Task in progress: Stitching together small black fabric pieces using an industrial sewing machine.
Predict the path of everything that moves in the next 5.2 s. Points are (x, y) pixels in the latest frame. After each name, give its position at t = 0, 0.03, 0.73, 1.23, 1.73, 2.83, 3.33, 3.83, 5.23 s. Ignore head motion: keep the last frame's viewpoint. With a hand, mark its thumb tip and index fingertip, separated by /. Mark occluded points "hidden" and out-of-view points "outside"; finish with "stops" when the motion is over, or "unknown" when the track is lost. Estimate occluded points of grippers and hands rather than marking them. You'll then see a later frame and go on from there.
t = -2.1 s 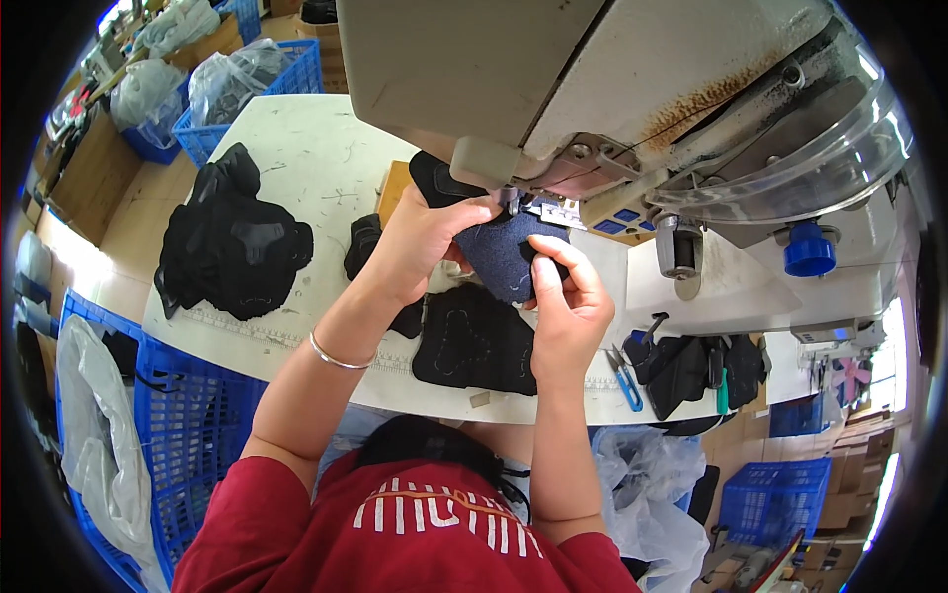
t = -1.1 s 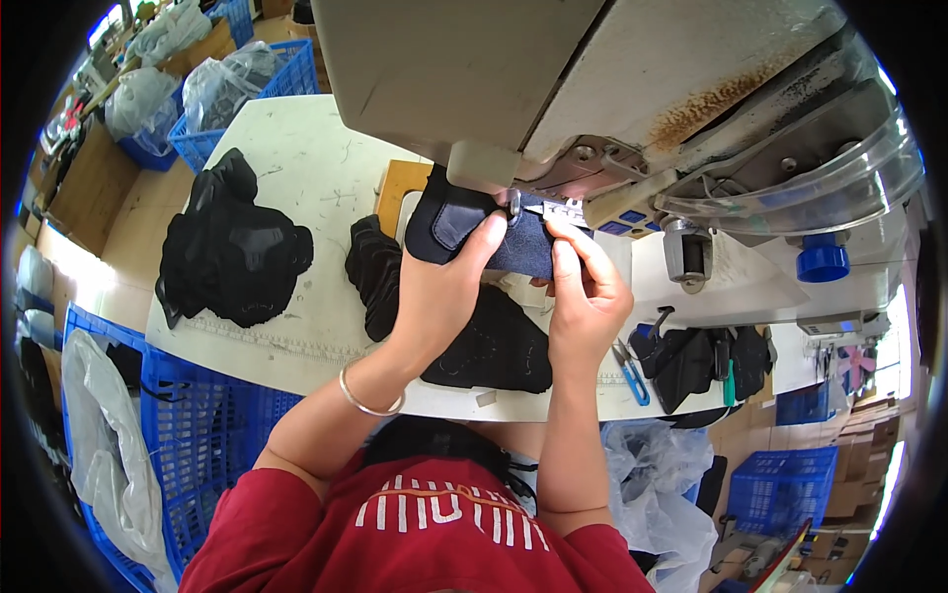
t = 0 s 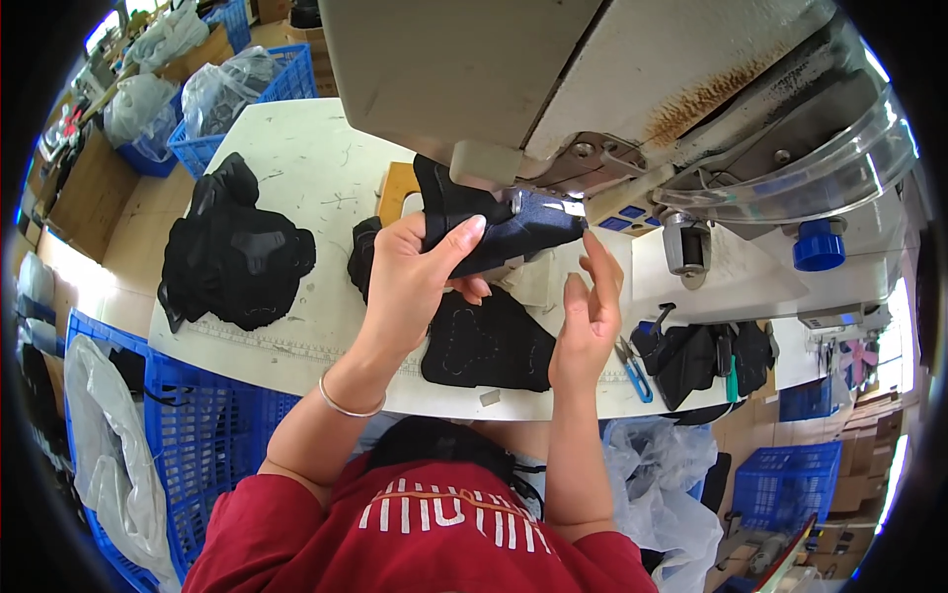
black fabric panel with stitched patch: (496, 230) (493, 230) (255, 261) stops
black fabric panel with chalk marks: (484, 342) (484, 342) (484, 342) (490, 342) (512, 323) (519, 329) (521, 327) (518, 325) (511, 249)
small black three-lobed patch: (407, 320) (407, 320) (407, 320) (406, 312) (478, 331) (480, 343) (486, 343) (474, 329) (500, 224)
left hand: (476, 220)/(479, 240) (476, 220)/(479, 238) (247, 249)/(228, 231) (383, 300)/(376, 290) (459, 319)/(452, 326) (453, 326)/(436, 334) (457, 330)/(439, 333) (480, 328)/(479, 319) (493, 210)/(495, 203)
right hand: (569, 282)/(581, 239) (571, 284)/(582, 242) (533, 353)/(550, 322) (563, 331)/(575, 325) (543, 332)/(541, 326) (504, 351)/(506, 342) (508, 342)/(508, 340) (503, 341)/(510, 328) (548, 243)/(547, 223)

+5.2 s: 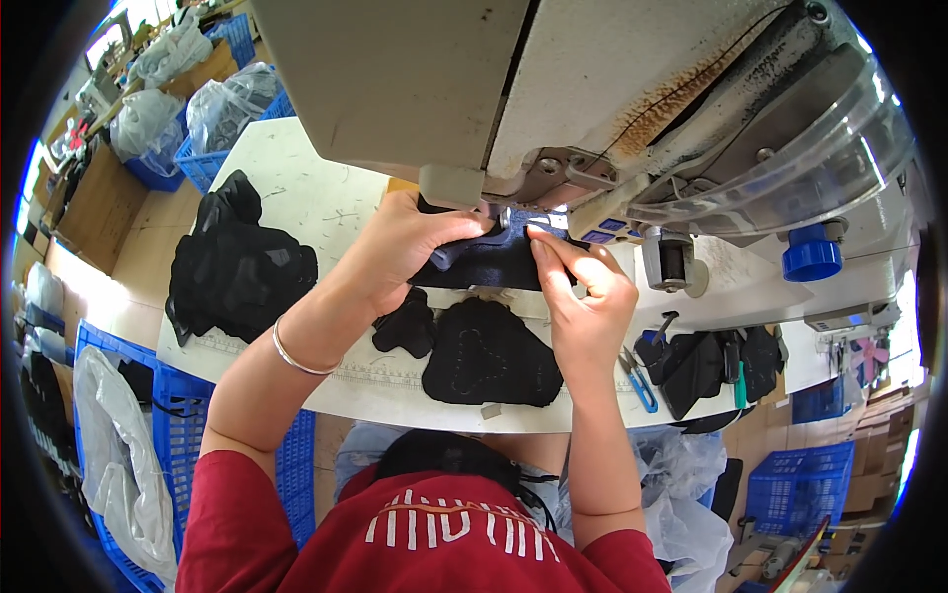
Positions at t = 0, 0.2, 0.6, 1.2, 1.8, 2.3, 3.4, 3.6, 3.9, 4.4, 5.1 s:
black fabric panel with chalk marks: (496, 264) (494, 264) (498, 261) (502, 251) (504, 246) (501, 255) (510, 254) (507, 252) (481, 258) (496, 251) (492, 254)
left hand: (483, 224)/(486, 217) (483, 222)/(485, 216) (482, 221)/(486, 214) (478, 224)/(487, 212) (478, 227)/(483, 212) (485, 235)/(485, 229) (502, 264)/(499, 258) (493, 261)/(494, 261) (450, 242)/(462, 261) (482, 256)/(483, 266) (507, 268)/(505, 269)
right hand: (539, 255)/(538, 235) (540, 253)/(538, 234) (543, 246)/(542, 228) (541, 278)/(541, 289) (505, 260)/(499, 292) (520, 269)/(508, 289) (539, 283)/(524, 299) (526, 282)/(517, 295) (528, 281)/(519, 298) (524, 284)/(514, 298) (533, 271)/(526, 291)

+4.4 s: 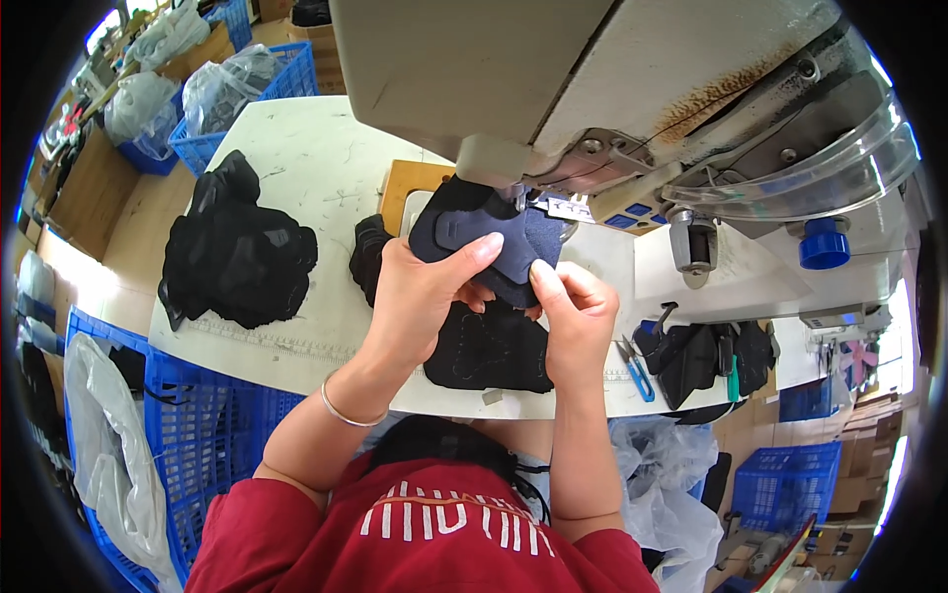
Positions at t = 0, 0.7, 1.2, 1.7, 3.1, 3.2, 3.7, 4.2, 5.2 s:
black fabric panel with chalk marks: (507, 234) (503, 238) (495, 224) (515, 227) (469, 194) (461, 197) (466, 217) (458, 209) (432, 222)
small black three-lobed patch: (492, 234) (491, 233) (492, 214) (505, 232) (461, 178) (461, 188) (476, 212) (477, 209) (477, 222)
left hand: (495, 239)/(494, 249) (518, 252)/(515, 253) (515, 231)/(509, 234) (508, 211)/(504, 219) (497, 204)/(503, 205) (496, 210)/(503, 206) (451, 195)/(452, 207) (452, 209)/(454, 235) (477, 250)/(479, 273)
right hand: (533, 268)/(523, 282) (543, 256)/(535, 276) (539, 241)/(525, 253) (521, 236)/(504, 251) (479, 354)/(479, 347) (498, 332)/(508, 312) (517, 272)/(522, 227) (528, 264)/(530, 223) (531, 256)/(535, 230)

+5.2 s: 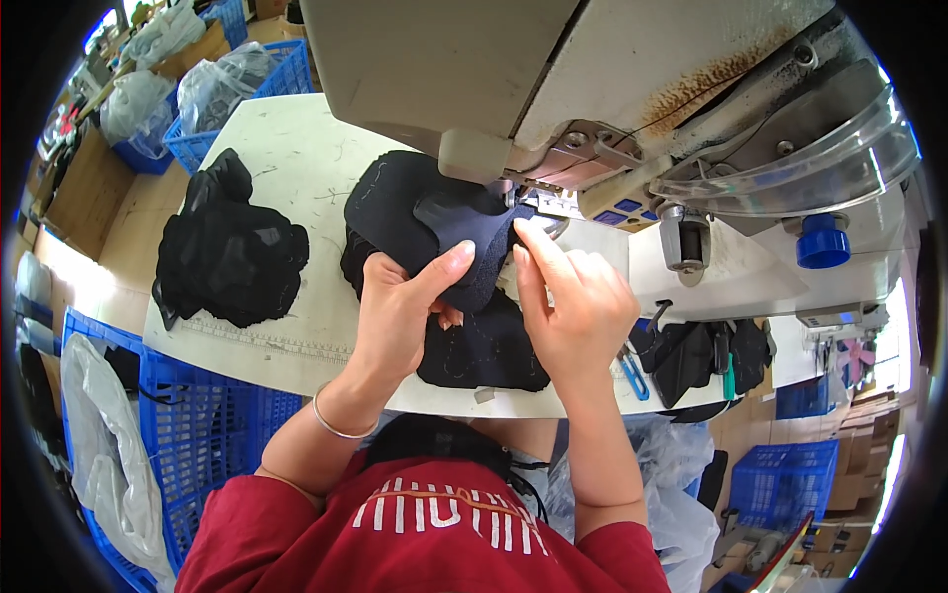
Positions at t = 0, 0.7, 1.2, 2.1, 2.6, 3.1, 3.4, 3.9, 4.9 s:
black fabric panel with chalk marks: (422, 219) (432, 246) (430, 244) (433, 231) (431, 206) (427, 180) (421, 181) (412, 186) (438, 253)
small black three-lobed patch: (467, 219) (481, 238) (480, 235) (485, 223) (479, 206) (488, 204) (490, 210) (464, 178) (463, 201)
left hand: (467, 248)/(469, 271) (502, 259)/(498, 266) (492, 265)/(494, 280) (488, 249)/(492, 257) (484, 225)/(487, 254) (487, 198)/(488, 226) (485, 194)/(468, 239) (483, 199)/(495, 205) (448, 206)/(450, 204)
right hand: (522, 254)/(525, 227) (534, 281)/(525, 280) (516, 283)/(506, 290) (520, 258)/(517, 282) (511, 240)/(509, 268) (517, 322)/(515, 340) (534, 361)/(533, 373) (535, 361)/(532, 373) (512, 274)/(506, 226)

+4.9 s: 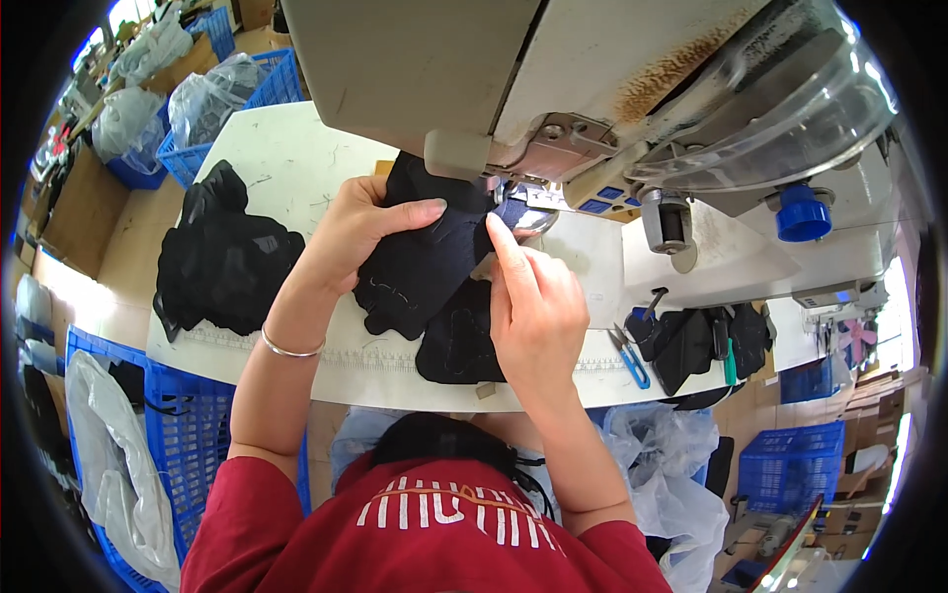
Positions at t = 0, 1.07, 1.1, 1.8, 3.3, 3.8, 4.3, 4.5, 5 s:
black fabric panel with chalk marks: (430, 252) (464, 276) (465, 277) (491, 258) (485, 249) (483, 243) (487, 235) (483, 230) (494, 227)
small black three-lobed patch: (452, 200) (443, 224) (444, 225) (461, 236) (447, 208) (447, 191) (436, 187) (434, 197) (447, 204)
left hand: (437, 206)/(439, 204) (458, 239)/(461, 233) (458, 238)/(461, 233) (499, 263)/(499, 247) (480, 221)/(474, 190) (473, 194)/(480, 202) (479, 206)/(483, 204) stops
right hand: (503, 268)/(494, 222) (523, 273)/(515, 239) (517, 273)/(512, 238) (557, 245)/(549, 229) (520, 260)/(535, 255) (517, 241)/(529, 237) (545, 222)/(543, 204) (535, 232)/(535, 213) (547, 230)/(545, 214)

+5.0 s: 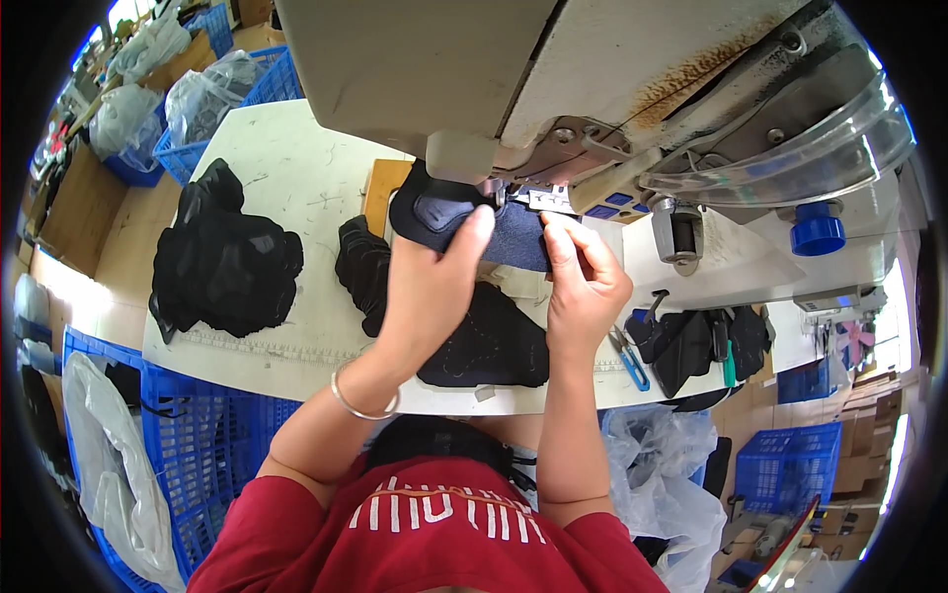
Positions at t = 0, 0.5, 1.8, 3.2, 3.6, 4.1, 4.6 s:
black fabric panel with chalk marks: (496, 230) (491, 227) (445, 326) (250, 272) stops
small black three-lobed patch: (449, 208) (456, 202) (438, 322) (258, 264) stops
black fabric panel with chalk marks: (492, 341) (492, 341) hidden (472, 341) (525, 332) (524, 344) (522, 342)
small black three-lobed patch: (373, 317) (373, 317) hidden (395, 312) (401, 300) (485, 339) (478, 336)
left hand: (480, 211)/(481, 206) (450, 204)/(454, 217) (419, 316)/(421, 306) (390, 321)/(372, 294) (380, 306)/(376, 300) (467, 333)/(458, 339) (462, 334)/(452, 337)
right hand: (549, 232)/(548, 215) (607, 215)/(592, 218) (482, 333)/(478, 318) (532, 345)/(544, 323) (580, 331)/(587, 329) (522, 359)/(514, 348) (514, 358)/(510, 351)

